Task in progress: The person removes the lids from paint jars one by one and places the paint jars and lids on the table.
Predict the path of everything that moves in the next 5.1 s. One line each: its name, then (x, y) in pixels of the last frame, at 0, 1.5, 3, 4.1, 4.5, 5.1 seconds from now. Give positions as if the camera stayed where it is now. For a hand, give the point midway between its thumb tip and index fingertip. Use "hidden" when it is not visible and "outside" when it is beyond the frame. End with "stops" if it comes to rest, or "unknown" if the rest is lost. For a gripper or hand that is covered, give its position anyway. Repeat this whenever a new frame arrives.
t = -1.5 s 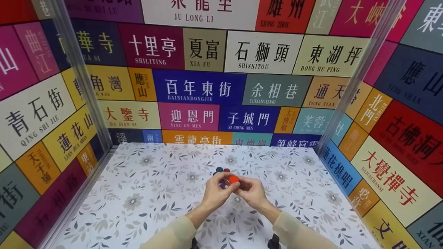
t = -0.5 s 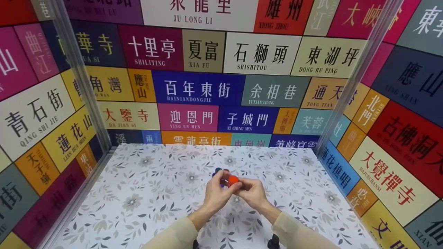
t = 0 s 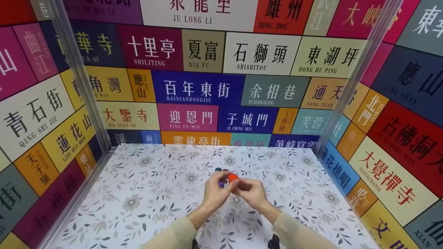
orange paint jar lid: (233, 177) (229, 182) (245, 200) (248, 202) (250, 203) (252, 203)
orange paint jar: (234, 181) (243, 180) (255, 178) stops
left hand: (240, 174) (236, 178) (251, 198) (252, 202) stops
right hand: (236, 180) (245, 178) (256, 176) stops

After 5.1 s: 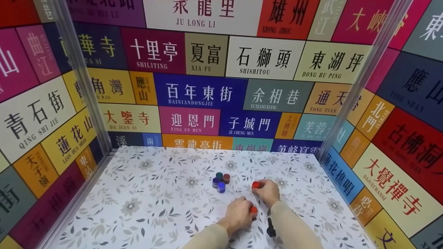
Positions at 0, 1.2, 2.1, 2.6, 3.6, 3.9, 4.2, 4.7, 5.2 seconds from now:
left hand: (257, 209) (257, 209) (256, 203) (252, 201) (230, 193) (226, 191) (223, 188) stops
right hand: (259, 184) (259, 183) (259, 179) (255, 176) (242, 181) (237, 182) (232, 182) (230, 182) (229, 184)

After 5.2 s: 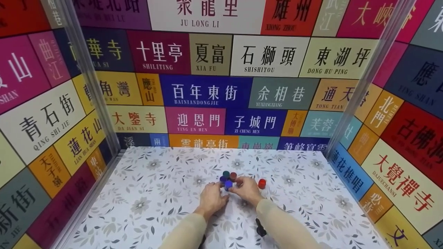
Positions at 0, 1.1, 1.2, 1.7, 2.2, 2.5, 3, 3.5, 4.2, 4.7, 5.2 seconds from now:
left hand: (229, 187) (228, 191) (227, 191) (226, 187) (227, 184) (232, 180) (234, 177) (240, 179) (241, 182) stops

